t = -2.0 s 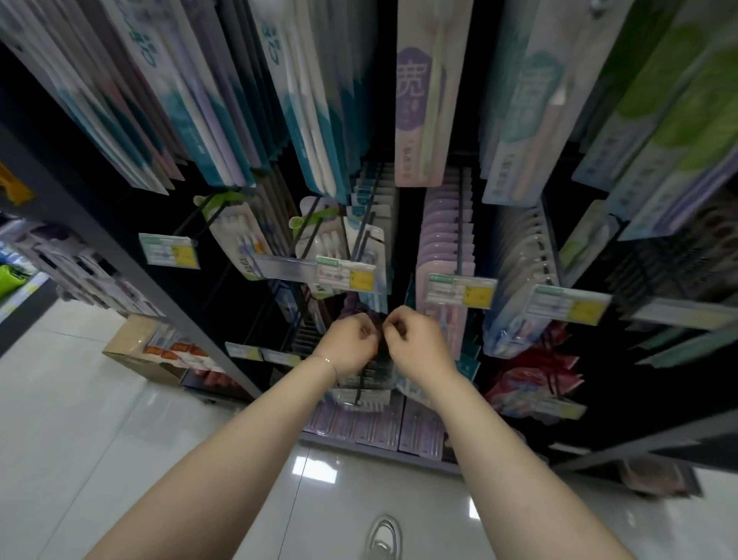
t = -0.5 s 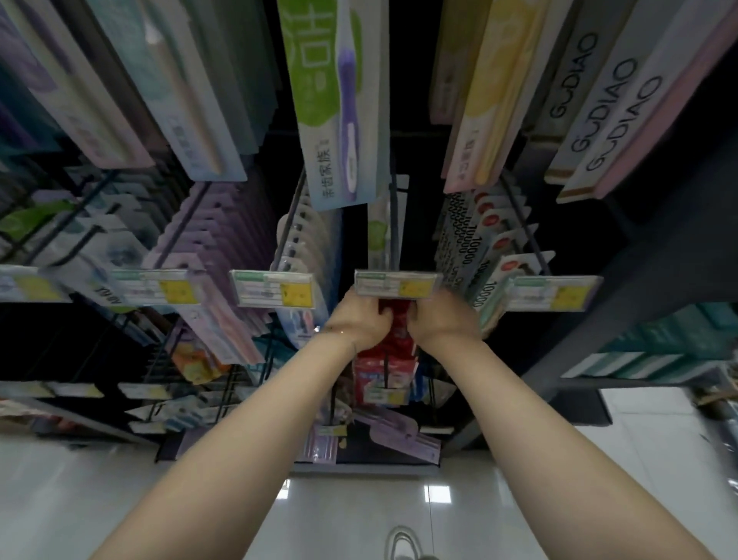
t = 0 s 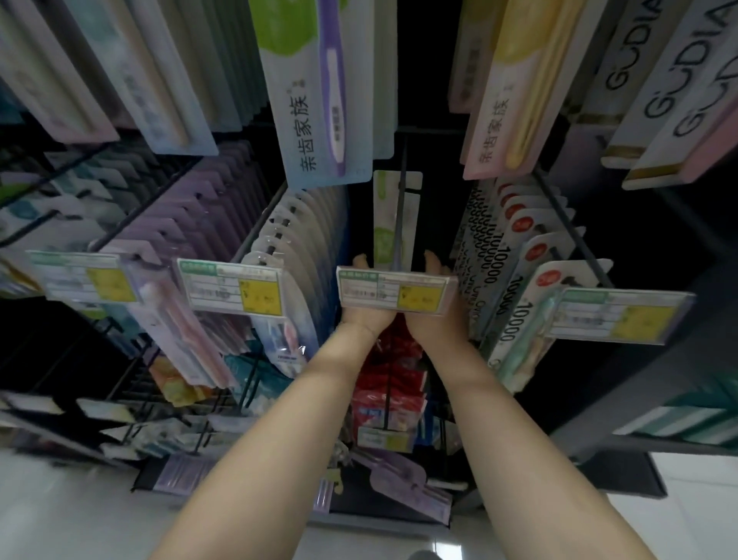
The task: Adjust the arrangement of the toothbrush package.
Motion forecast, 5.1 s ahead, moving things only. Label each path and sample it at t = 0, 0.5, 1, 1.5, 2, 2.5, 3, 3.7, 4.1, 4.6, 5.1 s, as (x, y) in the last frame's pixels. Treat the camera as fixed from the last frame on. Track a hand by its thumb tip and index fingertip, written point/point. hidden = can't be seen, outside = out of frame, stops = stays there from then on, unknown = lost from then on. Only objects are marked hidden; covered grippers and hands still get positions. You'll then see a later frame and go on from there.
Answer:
green and white single toothbrush package: (395, 225) (387, 252) (378, 281) (370, 371) (334, 377) (249, 188) outside outside outside outside outside

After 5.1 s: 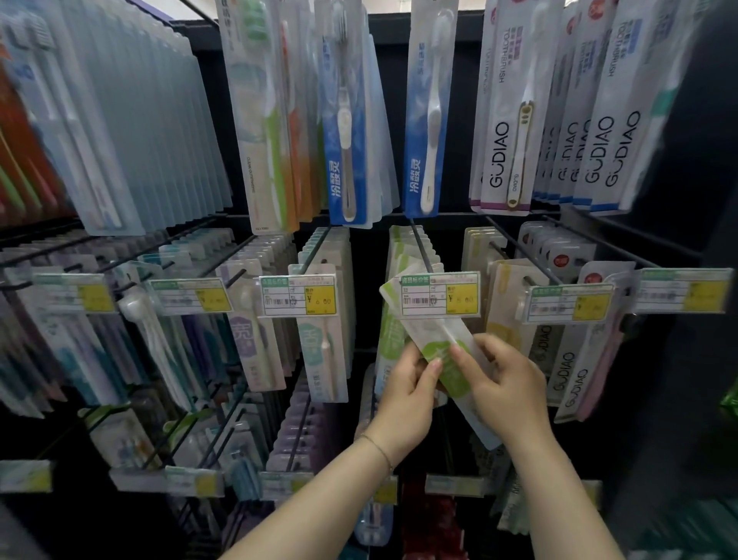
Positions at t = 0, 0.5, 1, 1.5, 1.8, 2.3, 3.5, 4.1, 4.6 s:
green and white single toothbrush package: (445, 356) (459, 355) (415, 357) (418, 353) (411, 349) (411, 345) (415, 350) stops
left hand: (436, 359)/(447, 332) (449, 354)/(459, 330) (402, 351)/(407, 360) (400, 349)/(406, 350) (399, 342)/(397, 350) (399, 326)/(402, 343) (316, 407)/(305, 409) (171, 482)/(170, 476) (128, 555)/(125, 549)
right hand: (453, 345)/(458, 352) (463, 339)/(469, 345) (421, 352)/(426, 375) (437, 352)/(432, 364) (432, 348)/(429, 364) (429, 331)/(434, 354) (325, 402)/(330, 394) (193, 478)/(205, 469) (143, 559)/(159, 546)

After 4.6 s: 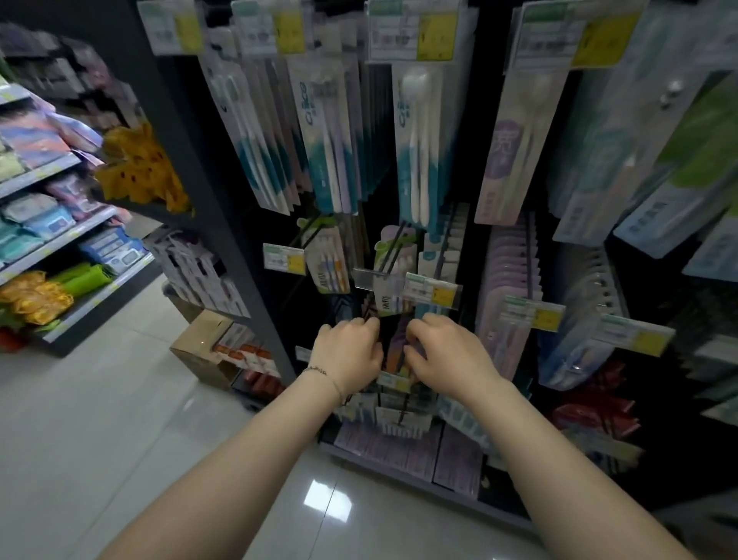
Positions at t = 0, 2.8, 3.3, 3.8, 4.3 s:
green-topped All-fix toothbrush multipack: (394, 266) (382, 285) (385, 287) (356, 287) (312, 267)
left hand: (382, 336)/(375, 332) (372, 293)/(375, 302) (382, 296)/(387, 294) (366, 305)/(372, 303) (329, 290)/(335, 291)

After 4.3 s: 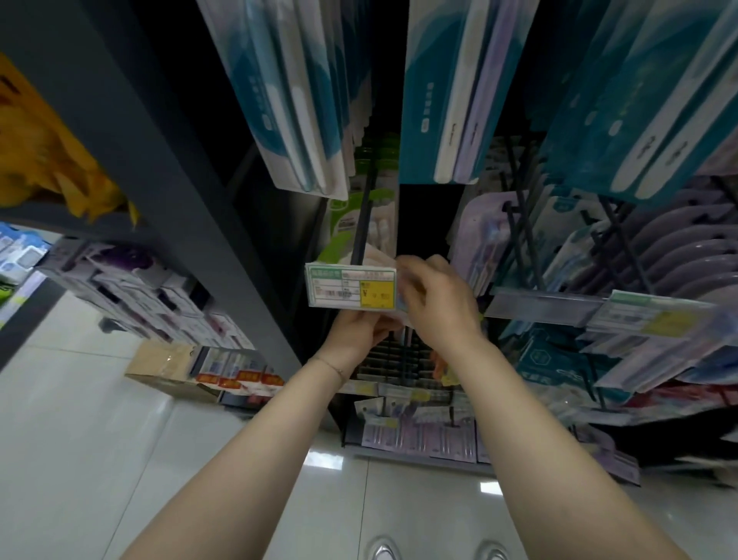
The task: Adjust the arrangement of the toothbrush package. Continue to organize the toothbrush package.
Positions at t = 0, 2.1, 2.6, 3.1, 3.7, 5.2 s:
green-topped All-fix toothbrush multipack: (371, 277) (376, 255) (376, 255) (376, 255) (376, 255) hidden
lilac toothbrush package: (480, 240) (483, 245) (477, 250) (465, 281) (393, 314) (361, 272)
left hand: (383, 300)/(397, 303) (458, 256)/(453, 244) (447, 256)/(456, 257) (452, 292)/(453, 293) (379, 317)/(392, 320) (371, 318)/(366, 312)

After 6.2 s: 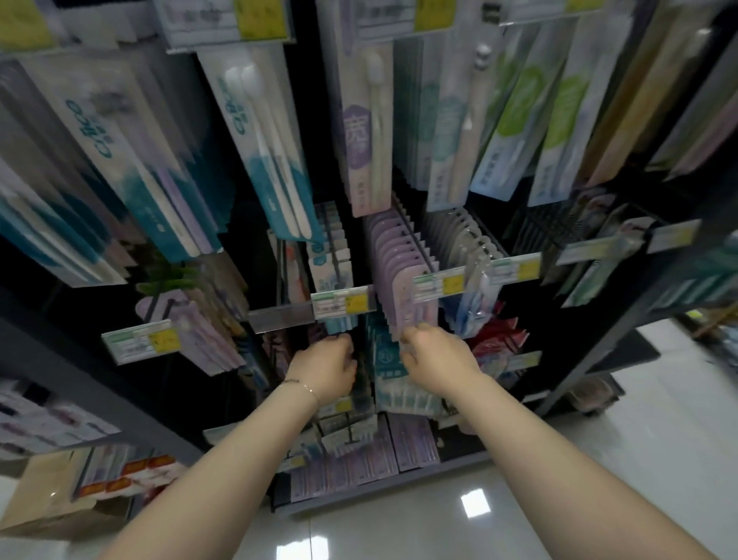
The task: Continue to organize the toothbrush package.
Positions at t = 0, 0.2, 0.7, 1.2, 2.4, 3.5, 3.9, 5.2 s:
left hand: (355, 356)/(351, 349) (382, 348)/(374, 343) (413, 313)/(395, 323) (424, 235)/(411, 233) (447, 114)/(424, 101) (436, 102)/(429, 124) (468, 119)/(465, 131) (595, 95)/(515, 48)
right hand: (405, 345)/(404, 337) (437, 339)/(434, 330) (450, 299)/(445, 293) (462, 215)/(459, 213) (479, 82)/(480, 98) (482, 77)/(475, 102) (479, 93)/(486, 110) (600, 71)/(621, 25)

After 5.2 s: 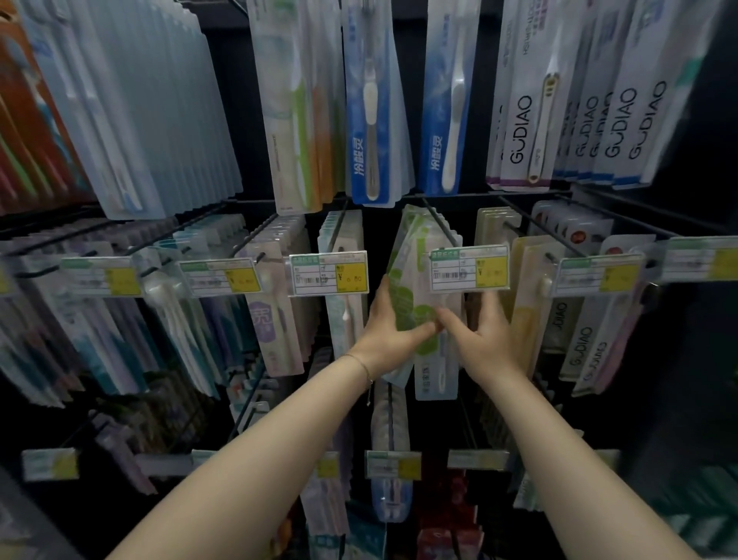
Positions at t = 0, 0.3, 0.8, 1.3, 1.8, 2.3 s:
left hand: (443, 321)/(392, 271) (454, 336)/(404, 274) (447, 306)/(410, 282) (425, 314)/(411, 286) (403, 308)/(405, 301) (409, 297)/(446, 303)
right hand: (438, 306)/(458, 273) (427, 312)/(445, 277) (450, 299)/(447, 283) (457, 307)/(448, 289) (459, 289)/(441, 284) (460, 287)/(427, 285)

